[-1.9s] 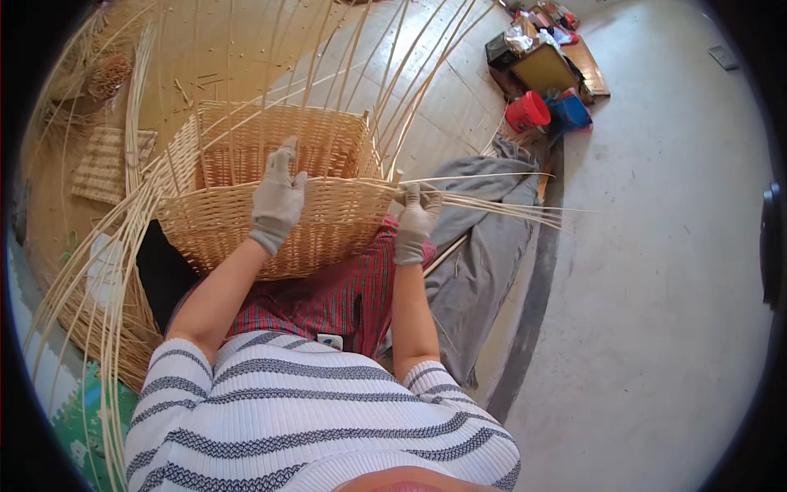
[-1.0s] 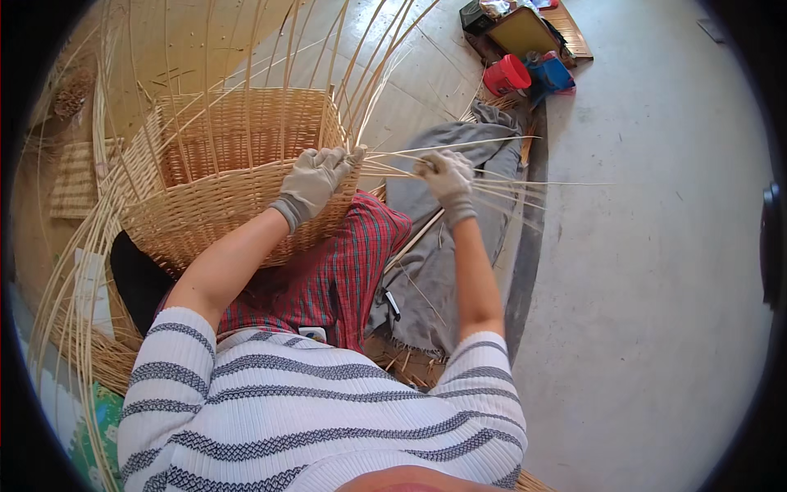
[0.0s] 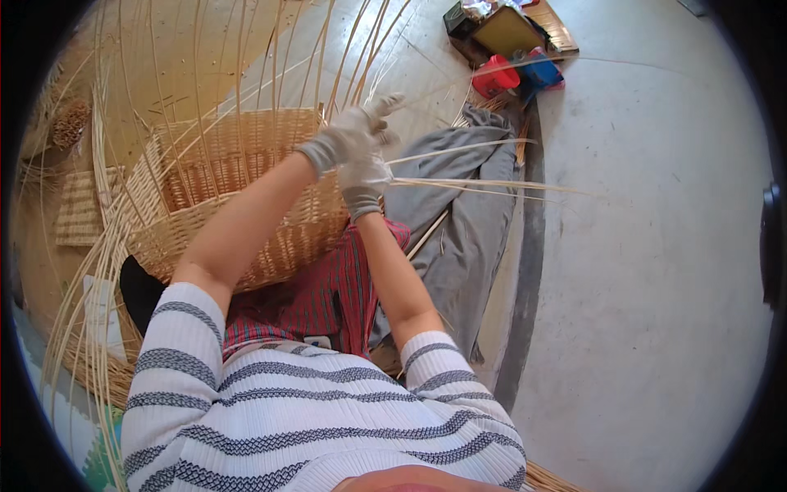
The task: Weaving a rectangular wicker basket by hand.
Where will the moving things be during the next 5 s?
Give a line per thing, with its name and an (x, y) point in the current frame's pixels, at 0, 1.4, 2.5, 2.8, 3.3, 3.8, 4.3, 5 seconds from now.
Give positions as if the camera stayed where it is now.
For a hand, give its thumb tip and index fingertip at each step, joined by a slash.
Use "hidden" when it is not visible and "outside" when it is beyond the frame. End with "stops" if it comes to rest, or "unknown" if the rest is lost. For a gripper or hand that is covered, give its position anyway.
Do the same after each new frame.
rectangular wicker basket: (242, 197) (194, 207) (229, 198) (218, 201) (227, 199) (224, 202) (233, 199) (245, 197)
left hand: (387, 121)/(386, 99) (94, 261)/(96, 245) (149, 211)/(157, 212) (142, 229)/(142, 224) (181, 188)/(186, 199) (224, 185)/(218, 181) (234, 182)/(232, 186) (299, 169)/(292, 174)
right hand: (342, 156)/(355, 153) (215, 168)/(203, 195) (139, 136)/(156, 87) (250, 189)/(253, 183) (192, 122)/(193, 82) (312, 187)/(318, 172) (334, 170)/(337, 162) (375, 185)/(380, 170)

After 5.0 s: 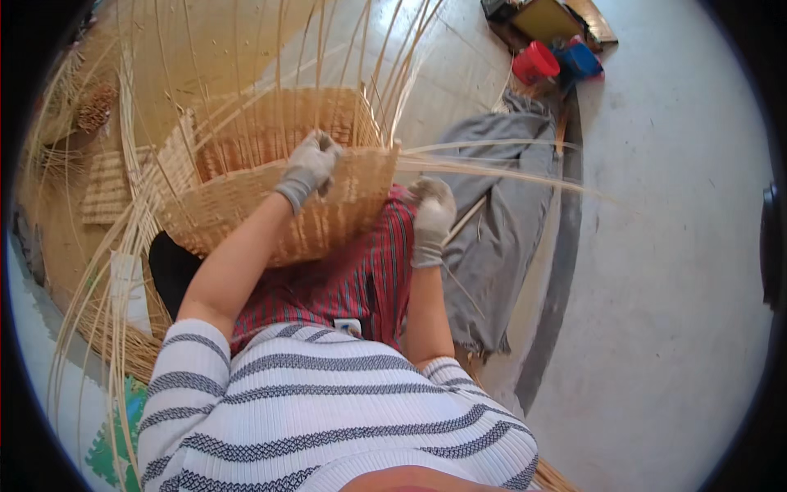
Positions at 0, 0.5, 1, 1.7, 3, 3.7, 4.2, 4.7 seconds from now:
rectangular wicker basket: (283, 175) (268, 183) (254, 185) (258, 182) (236, 184) (249, 179) stops
left hand: (339, 148)/(331, 153) (330, 169)/(317, 134) (283, 199)/(287, 173) (138, 263)/(147, 246) (199, 241)/(199, 227) (200, 176)/(205, 174) (212, 172)/(212, 185) (231, 157)/(231, 163)
right hand: (417, 168)/(422, 153) (357, 169)/(363, 132) (354, 180)/(352, 144) (163, 333)/(141, 349) (229, 114)/(230, 111) (188, 109)/(204, 55) (285, 166)/(286, 156) (321, 154)/(328, 149)

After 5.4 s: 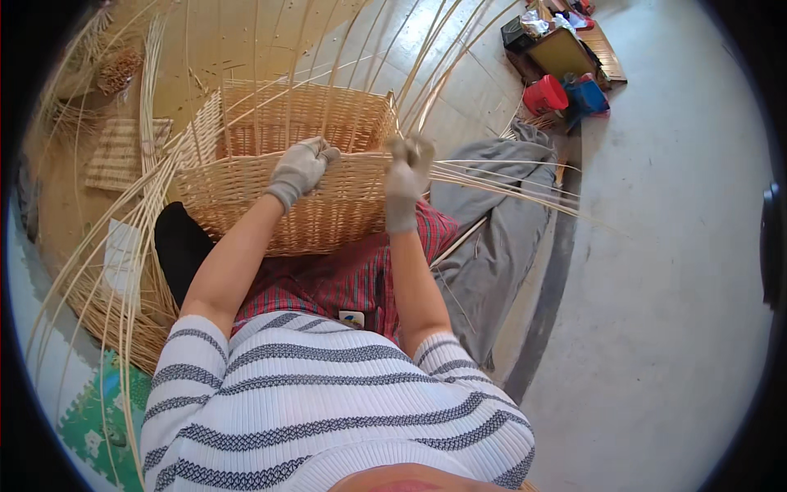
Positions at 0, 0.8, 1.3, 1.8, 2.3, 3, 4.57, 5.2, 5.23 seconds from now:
rectangular wicker basket: (293, 166) (313, 163) (312, 165) (275, 166) (275, 166) (279, 158) (299, 165) stops
long wicker strand: hidden hidden hidden hidden hidden (377, 139) (269, 69) (205, 57) (201, 60)
left hand: (336, 149)/(327, 156) (394, 154)/(384, 160) (320, 201)/(319, 184) (153, 211)/(154, 200) (163, 215)/(154, 174) (186, 180)/(171, 169) (207, 161)/(198, 147) stops
right hand: (395, 137)/(409, 131) (442, 137)/(456, 124) (444, 155)/(450, 140) (168, 299)/(143, 279) (161, 316)/(153, 304) (275, 154)/(274, 147) (240, 95)/(252, 70) (216, 71)/(217, 60) (215, 76)/(215, 64)

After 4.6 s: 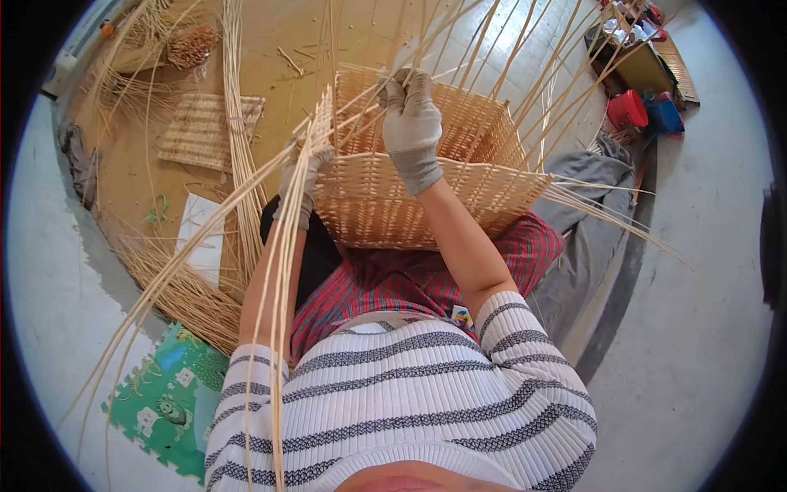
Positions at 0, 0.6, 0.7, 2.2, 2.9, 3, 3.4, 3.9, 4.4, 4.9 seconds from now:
red-handled pruning shears: hidden hidden hidden (495, 298) (571, 287) (554, 287) (549, 253) (350, 211) (347, 190) (354, 174)
long wicker strand: (412, 68) (331, 40) (328, 43) hidden (524, 107) (524, 107) (524, 107) (524, 107) (524, 107) (492, 118)
left hand: (328, 149)/(314, 133) (325, 140)/(311, 128) (326, 143)/(313, 132) (350, 167)/(342, 135) (430, 211)/(443, 192) (426, 213)/(438, 196) (387, 230)/(395, 223) (497, 245)/(495, 228) (480, 196)/(481, 172) (468, 182)/(471, 168)
right hand: (387, 91)/(403, 67) (348, 59)/(347, 46) (349, 64)/(347, 50) (519, 291)/(523, 294) (561, 296)/(567, 288) (548, 293)/(557, 281) (531, 247)/(529, 242) (345, 188)/(335, 202) (342, 175)/(338, 186) (357, 174)/(344, 184)

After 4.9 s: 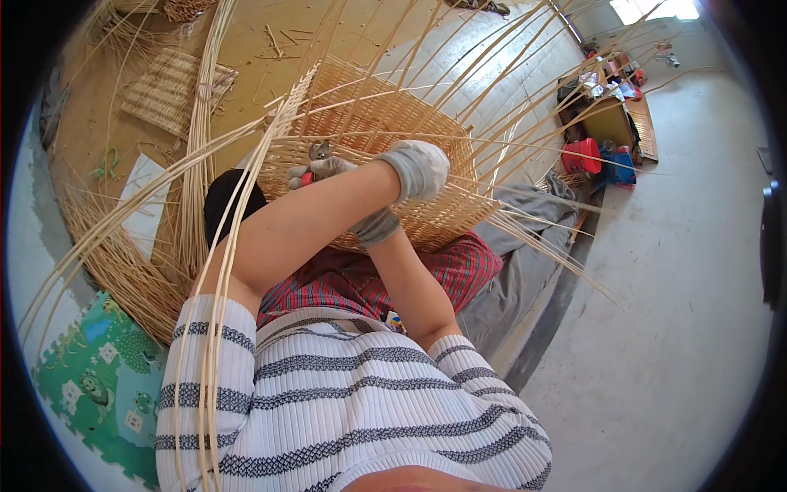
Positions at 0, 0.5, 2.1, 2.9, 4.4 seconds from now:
red-handled pruning shears: (315, 162) (308, 165) (455, 316) hidden hidden
long wicker strand: (455, 138) (474, 205) hidden hidden hidden
left hand: (421, 192)/(426, 180) (418, 192)/(420, 189) (171, 356)/(167, 355) (299, 167)/(312, 126) (350, 143)/(336, 153)
right hand: (316, 163)/(301, 171) (301, 157)/(295, 168) (480, 292)/(483, 292) (352, 108)/(386, 94) (394, 87)/(423, 54)

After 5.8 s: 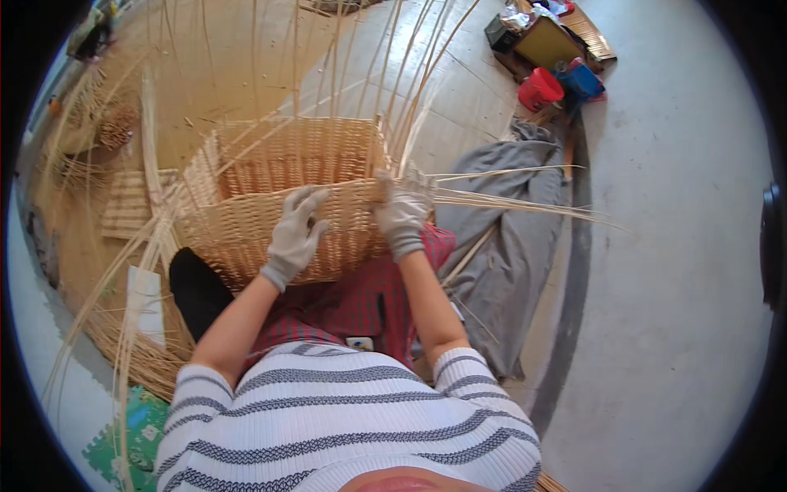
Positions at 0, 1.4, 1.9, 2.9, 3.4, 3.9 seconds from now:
rectangular wicker basket: (295, 199) (316, 202) (315, 209) (318, 197) (317, 196) (321, 190)
left hand: (323, 224)/(322, 195) (203, 246)/(185, 237) (202, 246)/(184, 225) (224, 194)/(222, 195) (219, 211)/(204, 194) (220, 210)/(227, 193)
right hand: (373, 203)/(387, 171) (175, 143)/(171, 152) (172, 160)/(167, 171) (285, 183)/(287, 165) (269, 217)/(267, 205) (249, 225)/(252, 196)

